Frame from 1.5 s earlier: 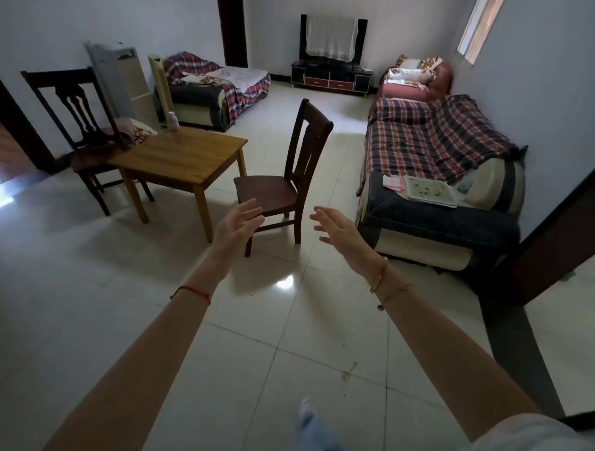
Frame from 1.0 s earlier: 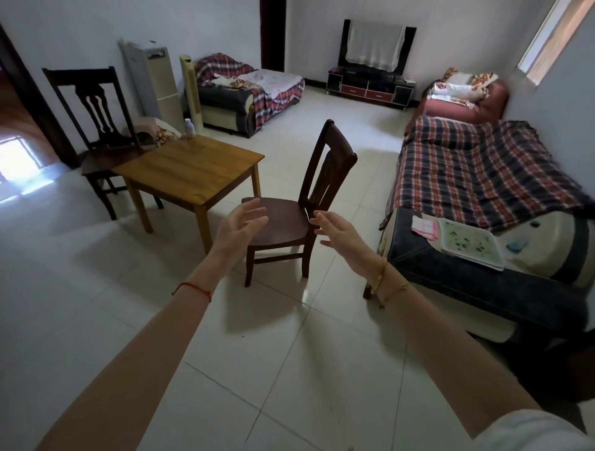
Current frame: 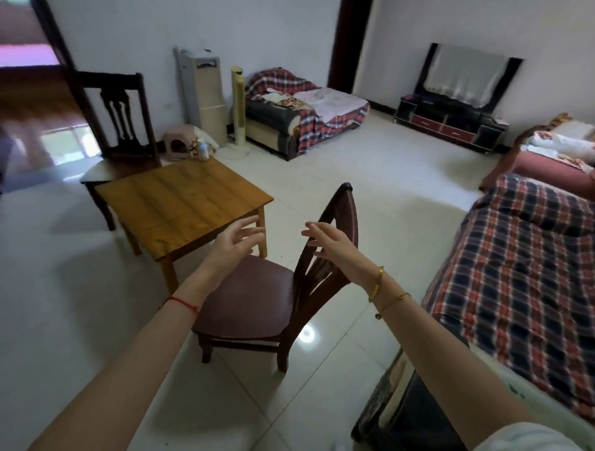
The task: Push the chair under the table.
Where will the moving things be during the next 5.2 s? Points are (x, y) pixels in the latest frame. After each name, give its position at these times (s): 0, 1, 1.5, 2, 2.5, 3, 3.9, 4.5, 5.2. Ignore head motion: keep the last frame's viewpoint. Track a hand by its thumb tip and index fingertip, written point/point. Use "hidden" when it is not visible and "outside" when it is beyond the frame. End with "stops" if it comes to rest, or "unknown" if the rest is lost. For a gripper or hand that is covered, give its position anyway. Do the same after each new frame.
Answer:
dark wooden chair: (282, 288) (282, 288) (282, 288) (276, 288) (271, 288) (264, 281) (262, 268) (262, 266) (258, 263)
left hand: (265, 232)/(260, 217) (292, 192)/(280, 189) (328, 192)/(313, 190) (365, 222)/(335, 223) (353, 241)/(342, 232) (341, 247)/(330, 236) (307, 242)/(297, 232) (307, 240)/(295, 233) (299, 237)/(287, 231)
right hand: (310, 225)/(305, 225) (308, 189)/(300, 193) (330, 190)/(320, 195) (357, 221)/(334, 216) (350, 225)/(340, 220) (344, 231)/(338, 227) (329, 226)/(328, 222) (325, 226)/(324, 221) (319, 220)/(319, 216)

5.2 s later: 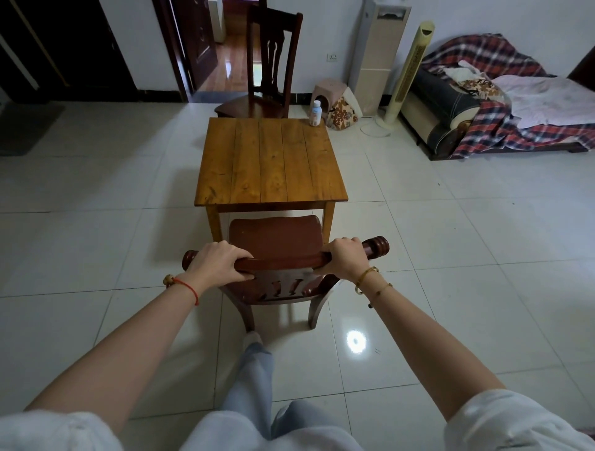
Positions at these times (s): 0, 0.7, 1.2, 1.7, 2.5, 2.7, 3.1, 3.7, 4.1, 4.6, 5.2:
dark wooden chair: (279, 260) (276, 265) (282, 221) stops
left hand: (256, 274)/(255, 257) (255, 279)/(252, 241) (73, 154)/(86, 143) outside (5, 13)/(11, 7) (24, 3)/(34, 1) outside outside outside outside outside
right hand: (312, 267)/(321, 261) (294, 270)/(302, 251) (159, 161)/(164, 155) (9, 94)/(23, 94) (46, 18)/(56, 22) (64, 14)/(73, 18) outside outside outside outside outside

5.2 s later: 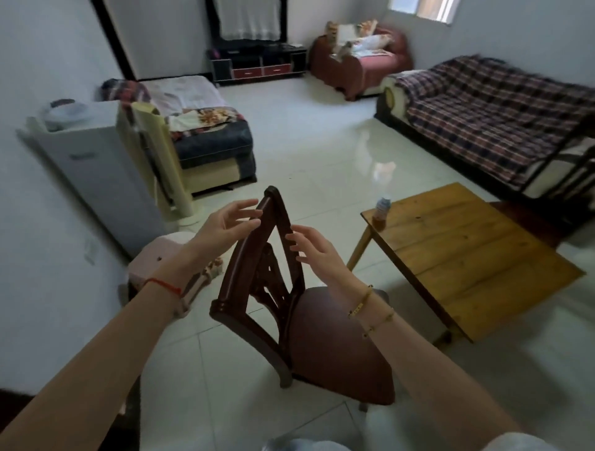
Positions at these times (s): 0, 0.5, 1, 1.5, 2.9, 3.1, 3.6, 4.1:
dark wooden chair: (302, 321) (302, 321) (302, 321) (302, 321) (318, 317) (317, 318) (317, 315) (335, 303)
left hand: (258, 224)/(258, 204) (261, 209)/(276, 195) (275, 200)/(295, 193) (292, 193)/(312, 193) (256, 230)/(270, 234) (255, 230)/(271, 232) (252, 228)/(264, 230) (268, 236)/(273, 234)
right hand: (295, 235)/(290, 229) (284, 231)/(291, 229) (288, 229)/(301, 227) (302, 217)/(315, 219) (231, 258)/(259, 262) (237, 259)/(253, 258) (234, 262)/(250, 259) (271, 278)/(285, 269)

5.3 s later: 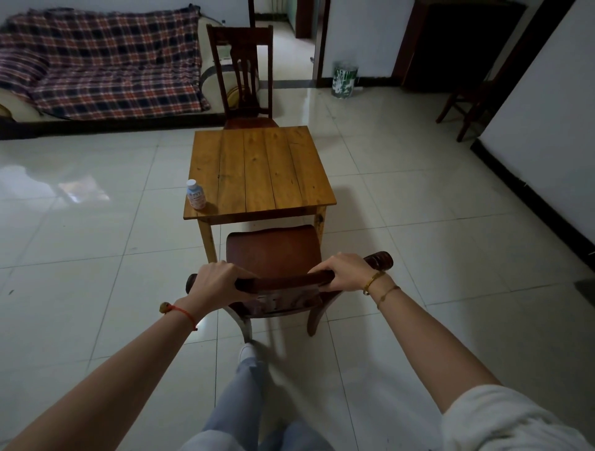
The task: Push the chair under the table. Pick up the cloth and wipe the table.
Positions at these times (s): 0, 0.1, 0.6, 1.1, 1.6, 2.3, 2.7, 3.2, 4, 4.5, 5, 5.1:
left hand: (259, 288)/(261, 272) (259, 289)/(261, 274) (257, 290)/(260, 275) (261, 266)/(257, 254) (301, 236)/(290, 210) (452, 196)/(438, 173) (537, 160)/(518, 142) (589, 116)/(564, 104) (539, 39)/(521, 37) (467, 33)/(454, 30) (396, 21)/(387, 17) (384, 14)/(375, 11)
right hand: (318, 287)/(306, 277) (318, 287)/(306, 277) (317, 286)/(305, 275) (307, 281)/(307, 257) (350, 225)/(347, 218) (480, 203)/(476, 198) (559, 169)/(552, 167) outside (550, 45)/(543, 47) (481, 34)/(472, 36) (411, 14)/(405, 15) (397, 11)/(392, 10)

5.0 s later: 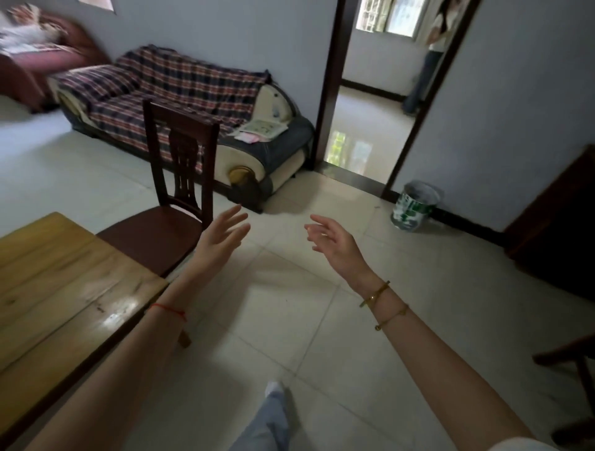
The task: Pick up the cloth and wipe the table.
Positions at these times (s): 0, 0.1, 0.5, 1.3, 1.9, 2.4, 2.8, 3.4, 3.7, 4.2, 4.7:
white cloth with pink stripes: (246, 138) (246, 138) (246, 138) (246, 138) (246, 138) (246, 138) (248, 138) (236, 98) (237, 66) (250, 64) (234, 95)
left hand: (245, 229)/(242, 206) (249, 196)/(246, 179) (266, 131)/(261, 123) (253, 84)/(246, 83) (241, 87)/(235, 88) (243, 129)/(233, 133) (241, 137)/(235, 140) (233, 99)/(231, 98) (235, 68)/(227, 68) (243, 60)/(231, 64) (224, 94)/(215, 97)
right hand: (308, 229)/(308, 218) (304, 198)/(303, 189) (300, 131)/(299, 129) (270, 88)/(267, 88) (250, 87)/(248, 89) (243, 120)/(240, 122) (241, 135)/(236, 135) (233, 101)/(233, 102) (230, 66)/(229, 70) (236, 60)/(233, 67) (217, 91)/(210, 95)

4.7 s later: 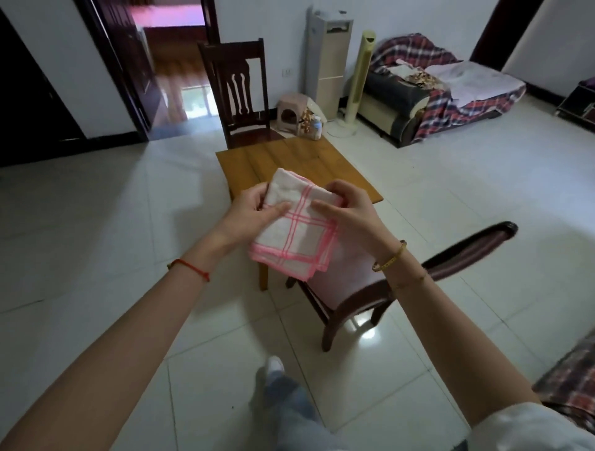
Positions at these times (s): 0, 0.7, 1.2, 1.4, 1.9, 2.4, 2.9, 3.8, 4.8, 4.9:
white cloth with pink stripes: (296, 225) (258, 119) (286, 119) (299, 131) (306, 161) (312, 155) (327, 147) (345, 180) (295, 141) (293, 140)
left hand: (292, 202)/(289, 191) (254, 117)/(258, 109) (283, 118)/(287, 115) (295, 129)/(299, 127) (298, 161)/(306, 152) (303, 150)/(309, 145) (317, 144)/(323, 141) (319, 167)/(326, 161) (280, 140)/(283, 137) (279, 141)/(282, 138)
right hand: (314, 201)/(318, 199) (274, 112)/(274, 114) (300, 120)/(304, 112) (311, 132)/(310, 128) (311, 164)/(315, 159) (304, 155)/(311, 151) (319, 148)/(327, 145) (336, 179)/(348, 178) (286, 141)/(293, 137) (284, 141)/(291, 137)

